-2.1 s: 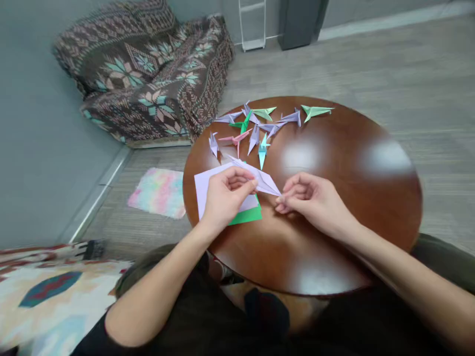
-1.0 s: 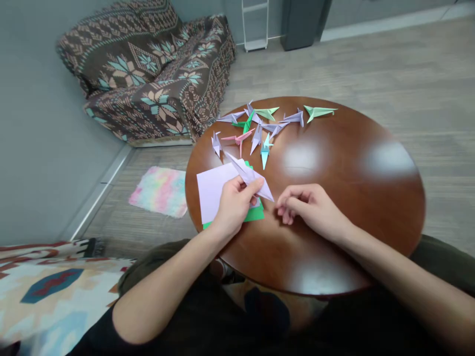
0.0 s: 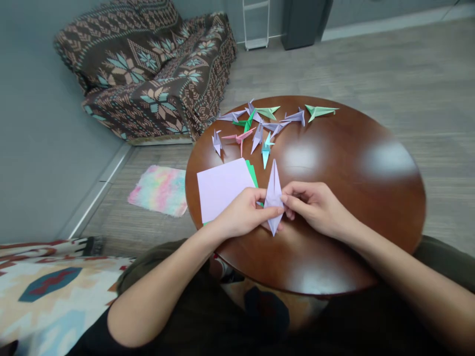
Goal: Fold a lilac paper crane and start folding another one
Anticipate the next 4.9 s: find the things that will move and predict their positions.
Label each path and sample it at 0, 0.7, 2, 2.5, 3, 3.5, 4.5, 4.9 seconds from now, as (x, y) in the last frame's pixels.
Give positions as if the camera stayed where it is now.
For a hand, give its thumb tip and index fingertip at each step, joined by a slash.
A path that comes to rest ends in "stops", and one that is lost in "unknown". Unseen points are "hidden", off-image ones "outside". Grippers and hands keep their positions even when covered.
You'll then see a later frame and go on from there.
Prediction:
partly folded lilac paper crane: (274, 198) (279, 203) (275, 187) (276, 183) (278, 182) (279, 179) (277, 198) (276, 204)
left hand: (296, 215)/(287, 216) (289, 201)/(280, 207) (270, 187)/(282, 186) (270, 185)/(276, 177) (276, 184)/(279, 183) (279, 183)/(280, 185) (285, 181)/(293, 194) (286, 189)/(296, 213)
right hand: (278, 201)/(283, 211) (285, 203)/(287, 208) (292, 189)/(283, 192) (287, 190)/(281, 197) (284, 186)/(286, 194) (285, 185)/(286, 190) stops

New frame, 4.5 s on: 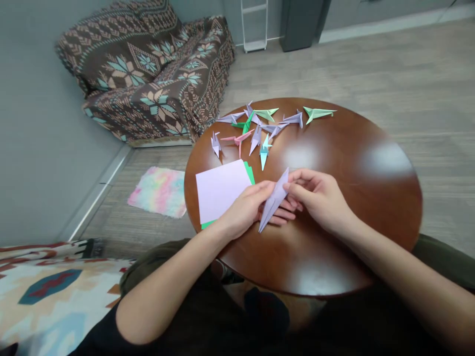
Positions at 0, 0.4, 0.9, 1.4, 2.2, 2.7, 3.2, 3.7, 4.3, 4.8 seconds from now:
partly folded lilac paper crane: (275, 199) (274, 205) (278, 213) (285, 210) (280, 216) (285, 216) (283, 214) (283, 213) (285, 215) (280, 218)
left hand: (283, 182)/(290, 195) (284, 190)/(294, 214) (291, 201)/(296, 223) (296, 206)/(294, 214) (291, 200)/(292, 218) (291, 203)/(301, 210) (290, 200)/(296, 212) (294, 203)/(301, 213) (293, 205)/(297, 215) (292, 199)/(295, 212)
right hand: (279, 185)/(286, 188) (281, 187)/(284, 190) (284, 201)/(287, 203) (282, 203)/(283, 207) (289, 208)/(286, 213) (282, 196)/(294, 182) (283, 188)/(291, 183) (276, 198)/(287, 202) (286, 175)/(298, 204) (281, 194)/(287, 195)

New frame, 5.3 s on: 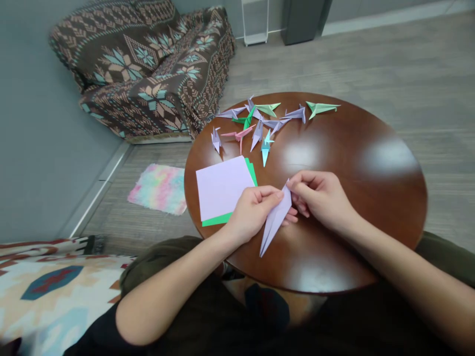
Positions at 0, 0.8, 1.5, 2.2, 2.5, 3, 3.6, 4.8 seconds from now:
partly folded lilac paper crane: (278, 215) (275, 217) (279, 213) (279, 215) (280, 216) (283, 203) (282, 201) (278, 212)
left hand: (296, 193)/(291, 204) (296, 194)/(291, 206) (296, 195)/(293, 205) (294, 196)/(294, 206) (296, 195)/(294, 207) (295, 193)/(293, 204) (295, 203)/(286, 216) (278, 210)/(277, 213)
right hand: (285, 188)/(289, 194) (286, 180)/(290, 197) (285, 178)/(292, 198) (283, 184)/(290, 196) (279, 196)/(287, 196) (291, 177)/(300, 187) (289, 190)/(295, 196) (290, 208)/(289, 212)

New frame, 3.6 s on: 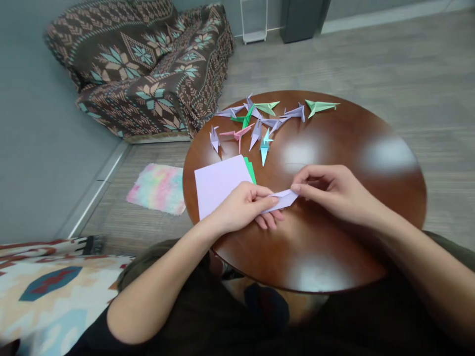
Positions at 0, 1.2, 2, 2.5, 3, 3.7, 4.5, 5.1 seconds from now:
partly folded lilac paper crane: (281, 201) (277, 211) (276, 216) (274, 215) (276, 214) (277, 213) (269, 226) (269, 216)
left hand: (294, 202)/(285, 215) (277, 209)/(276, 212) (277, 211)/(275, 213) (276, 210)/(278, 213) (275, 213)/(273, 215) (293, 199)/(280, 201) (286, 211)/(276, 215) (285, 206)/(278, 210)
right hand: (288, 189)/(294, 196) (289, 207)/(289, 212) (290, 210)/(290, 213) (286, 208)/(287, 212) (289, 207)/(293, 212) (280, 194)/(288, 200) (285, 206)/(288, 207) (291, 199)/(294, 205)

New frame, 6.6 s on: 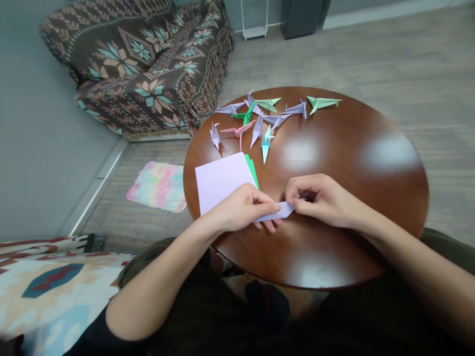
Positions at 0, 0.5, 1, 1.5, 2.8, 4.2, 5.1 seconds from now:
partly folded lilac paper crane: (276, 213) (278, 207) (276, 210) (281, 168) (273, 177) (276, 210) (276, 197)
left hand: (290, 210)/(285, 224) (286, 206)/(282, 219) (279, 213)/(293, 223) (286, 188)/(279, 167) (289, 189)/(282, 191) (303, 213)/(291, 228) (291, 184)/(289, 204)
right hand: (289, 206)/(295, 213) (297, 190)/(294, 189) (288, 201)/(295, 210) (298, 170)/(299, 175) (286, 193)/(298, 199) (283, 201)/(289, 199) (285, 188)/(288, 187)

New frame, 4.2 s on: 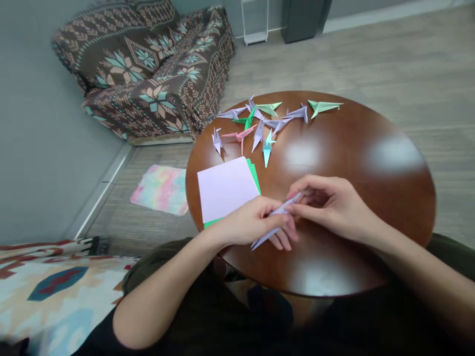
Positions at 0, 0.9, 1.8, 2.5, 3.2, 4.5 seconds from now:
partly folded lilac paper crane: (278, 216) (278, 203) (285, 199) (275, 217) (277, 220) (281, 201)
left hand: (305, 220)/(293, 234) (293, 190)/(291, 210) (301, 202)/(294, 221) (291, 196)/(290, 219) (300, 206)/(287, 221) (281, 187)/(289, 182)
right hand: (285, 207)/(291, 205) (287, 194)/(290, 192) (286, 202)/(291, 199) (291, 196)/(286, 197) (289, 197)/(287, 197) (279, 194)/(276, 200)

